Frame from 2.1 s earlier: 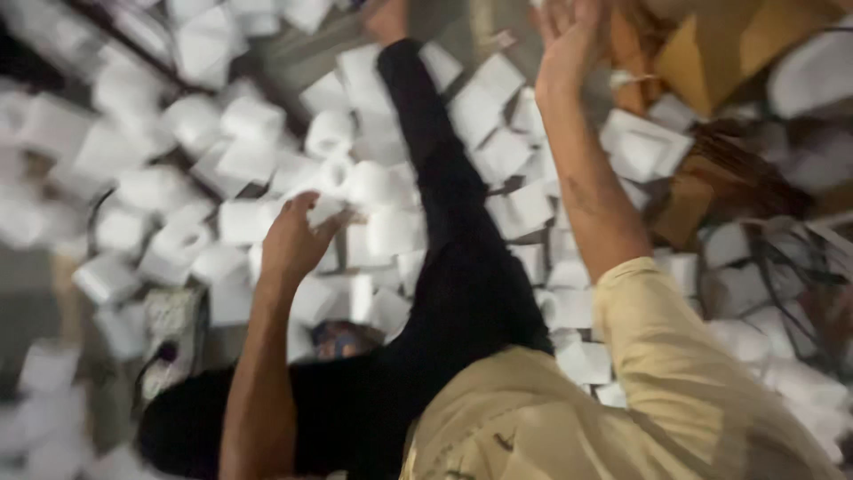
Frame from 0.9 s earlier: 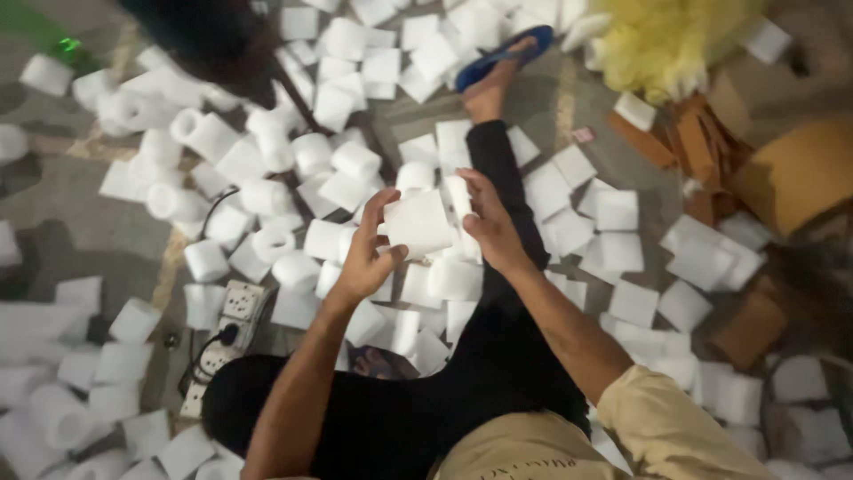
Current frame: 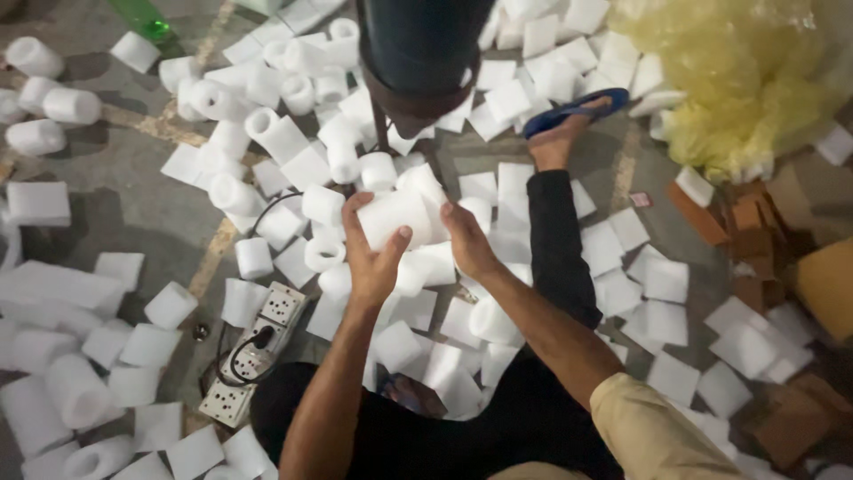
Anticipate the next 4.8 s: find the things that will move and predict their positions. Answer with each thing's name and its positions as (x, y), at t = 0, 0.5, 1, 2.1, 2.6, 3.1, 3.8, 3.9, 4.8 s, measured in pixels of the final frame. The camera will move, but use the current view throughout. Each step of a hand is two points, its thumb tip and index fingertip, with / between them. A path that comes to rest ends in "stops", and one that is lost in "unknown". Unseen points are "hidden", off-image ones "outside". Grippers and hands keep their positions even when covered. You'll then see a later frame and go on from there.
white foam tube: (395, 221) (350, 168) (428, 231) (373, 174) (385, 194) hidden hidden hidden hidden
white foam square: (426, 195) (408, 169) (450, 199) (417, 165) (418, 173) hidden hidden hidden hidden
white foam tube: (464, 253) (464, 253) (464, 253) (464, 253) (464, 253) (464, 253) (464, 253) (484, 246) (394, 226)
white foam square: hidden hidden hidden hidden hidden hidden (607, 293) (635, 273) (430, 206)
left hand: (405, 228)/(370, 196) (360, 168)/(326, 145) (441, 257)/(403, 214) (367, 175)/(341, 155) (395, 197)/(360, 176) (462, 277)/(454, 250) (473, 278)/(475, 241) (488, 266)/(480, 224) (412, 237)/(366, 207)
right hand: (447, 208)/(432, 201) (424, 155)/(415, 165) (479, 217)/(448, 210) (438, 152)/(412, 151) (434, 197)/(435, 201) (657, 193)/(649, 185) (603, 286)/(627, 277) (621, 272)/(640, 267) (446, 225)/(432, 192)

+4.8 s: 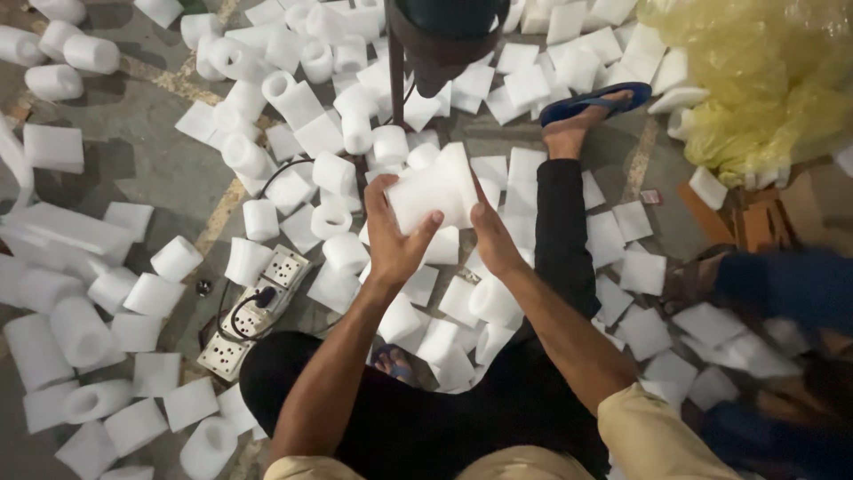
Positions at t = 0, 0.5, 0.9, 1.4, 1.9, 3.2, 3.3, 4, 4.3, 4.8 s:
white foam tube: (420, 200) (377, 141) (390, 155) (459, 220) (433, 200) (506, 290) (557, 190) hidden hidden hidden
white foam square: (457, 184) (433, 144) (426, 145) (488, 196) (463, 178) (524, 262) (583, 163) hidden hidden hidden
white foam tube: hidden hidden hidden hidden hidden (453, 225) (453, 225) (430, 234) (483, 203) (437, 220)
white foam square: hidden hidden hidden hidden hidden hidden hidden (510, 265) (549, 202) (470, 203)
left hand: (437, 213)/(393, 177) (378, 137)/(343, 116) (402, 156)/(355, 131) (462, 261)/(448, 217) (441, 222)/(408, 174) (469, 228)/(458, 211) (456, 240)/(443, 216) (444, 264)/(434, 230) (465, 205)/(456, 173) (444, 229)/(402, 184)
right hand: (473, 205)/(460, 170) (452, 127)/(436, 125) (442, 162)/(436, 146) (497, 212)/(472, 195) (479, 202)/(462, 169) (538, 255)/(545, 261) (594, 198)/(592, 186) (508, 274)/(507, 255) (538, 223)/(550, 197) (475, 221)/(475, 176)

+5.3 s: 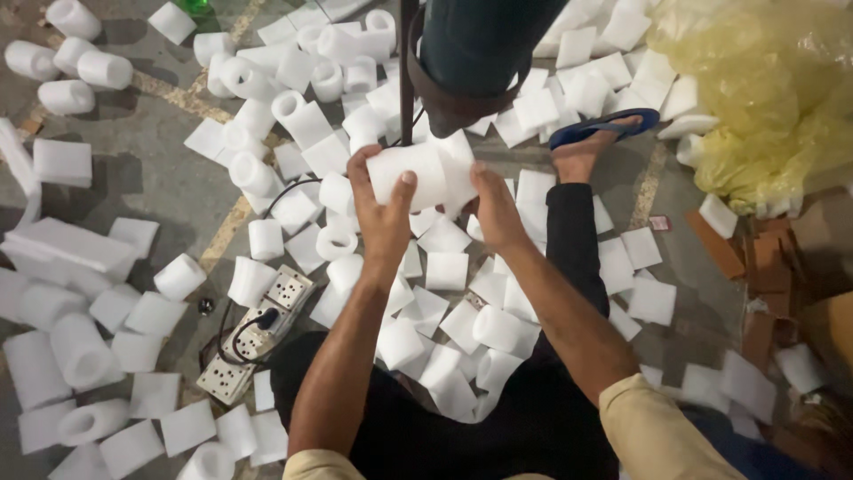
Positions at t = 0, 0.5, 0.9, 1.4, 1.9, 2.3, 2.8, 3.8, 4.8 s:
white foam tube: (405, 177) (410, 174) (475, 242) (446, 221) (406, 160) (433, 188) hidden hidden hidden
white foam square: (454, 171) (448, 164) (502, 216) (478, 200) (454, 162) (461, 173) hidden hidden hidden
white foam tube: (446, 271) (446, 271) (446, 271) (446, 271) (446, 271) (446, 271) (446, 271) (477, 224) (439, 227)
white foam square: hidden hidden hidden hidden hidden hidden hidden (531, 231) (490, 213)
left hand: (409, 174)/(377, 148) (424, 174)/(380, 150) (485, 292)/(455, 223) (461, 239)/(422, 190) (407, 160)/(375, 131) (444, 199)/(410, 168) (433, 269)/(418, 243) (468, 215)/(453, 208) (443, 238)/(414, 194)
right hand: (479, 174)/(461, 173) (464, 189)/(446, 197) (517, 221)/(484, 199) (493, 214)/(467, 203) (482, 138)/(448, 140) (463, 204)/(461, 178) (649, 191)/(630, 184) (519, 250)/(533, 221) (492, 247)/(495, 182)

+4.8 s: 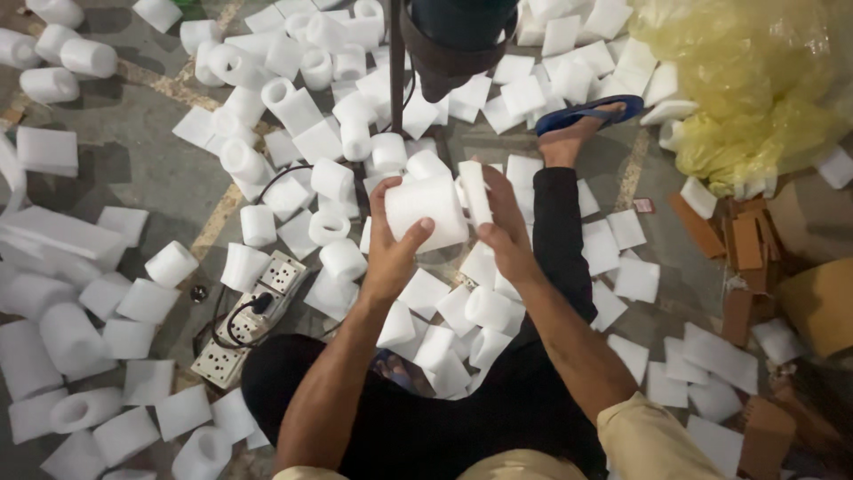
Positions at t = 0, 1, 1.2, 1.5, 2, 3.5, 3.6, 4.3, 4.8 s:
white foam tube: (425, 213) (382, 122) (401, 158) (463, 225) (436, 212) (483, 307) (517, 170) hidden hidden
white foam square: (475, 197) (434, 136) (437, 154) (486, 201) (464, 193) (497, 291) (535, 153) hidden hidden
white foam tube: hidden hidden hidden hidden hidden (441, 203) (441, 203) (450, 216) (460, 231)
white foam square: hidden hidden hidden hidden hidden hidden hidden (475, 215) (500, 243)
left hand: (429, 224)/(401, 182) (390, 125)/(353, 102) (414, 165)/(369, 134) (467, 259)/(437, 201) (437, 230)/(411, 188) (417, 226)/(403, 213) (419, 237)/(404, 219) (447, 241)/(448, 212) (441, 227)/(435, 224)
right hand: (477, 231)/(479, 168) (447, 127)/(426, 129) (450, 174)/(443, 149) (506, 198)/(465, 195) (488, 202)/(464, 169) (497, 264)/(499, 262) (544, 202)/(537, 206) (486, 233)/(478, 202) (512, 241)/(511, 217)

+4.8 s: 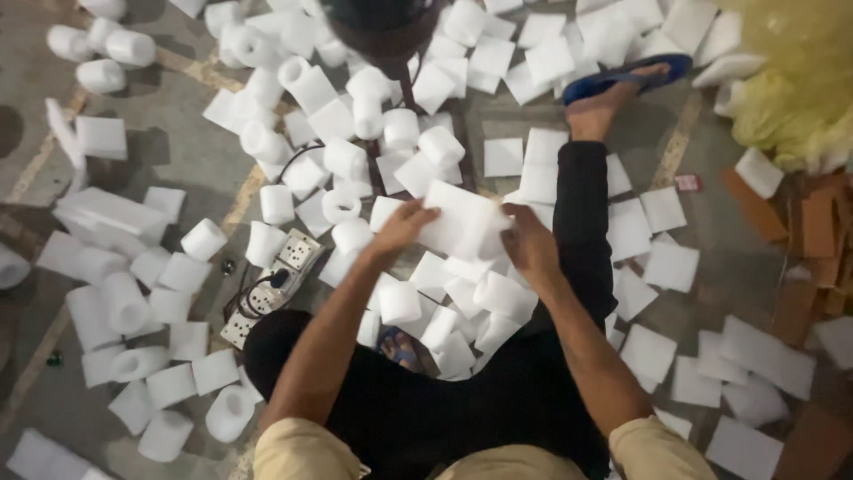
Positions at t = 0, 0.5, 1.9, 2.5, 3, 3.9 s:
white foam tube: (453, 217) (448, 231) (434, 201) (386, 214) (358, 156) (422, 219)
white foam square: (494, 232) (480, 210) (498, 183) (442, 196) (434, 145) (448, 192)
left hand: (435, 211)/(434, 206) (439, 225)/(423, 207) (445, 225)/(411, 163) (410, 233)/(363, 187) (376, 157)/(337, 128) (436, 258)/(409, 218)
right hand: (508, 231)/(508, 205) (489, 235)/(476, 219) (491, 217)/(500, 178) (444, 214)/(440, 186) (460, 143)/(451, 142) (484, 192)/(451, 193)

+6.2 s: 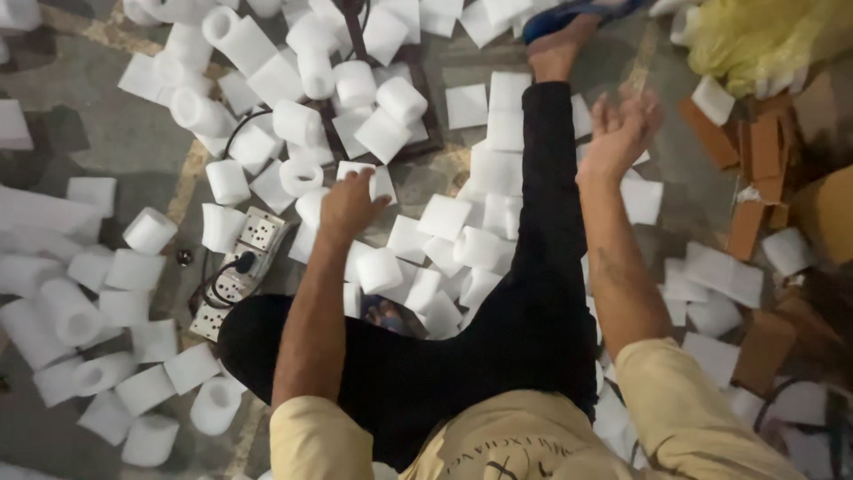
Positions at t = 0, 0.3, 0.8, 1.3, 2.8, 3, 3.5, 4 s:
white foam tube: hidden hidden hidden (398, 177) (306, 114) (341, 155) (355, 193) (320, 152)
white foam square: hidden (448, 227) (466, 204) (449, 171) (346, 102) (376, 139) (399, 168) (362, 131)
left hand: (390, 202)/(374, 181) (403, 264)/(383, 249) (421, 242)/(396, 239) (389, 191)/(366, 141) (315, 121)/(256, 94) (359, 177)/(291, 135) (352, 192)/(327, 140) (314, 160)/(269, 118)
right hand: (582, 115)/(571, 111) (446, 239)/(446, 206) (474, 195)/(476, 175) (460, 159)/(455, 136) (371, 114)/(353, 108) (411, 156)/(394, 131) (405, 222)/(407, 135) (389, 134)/(371, 125)

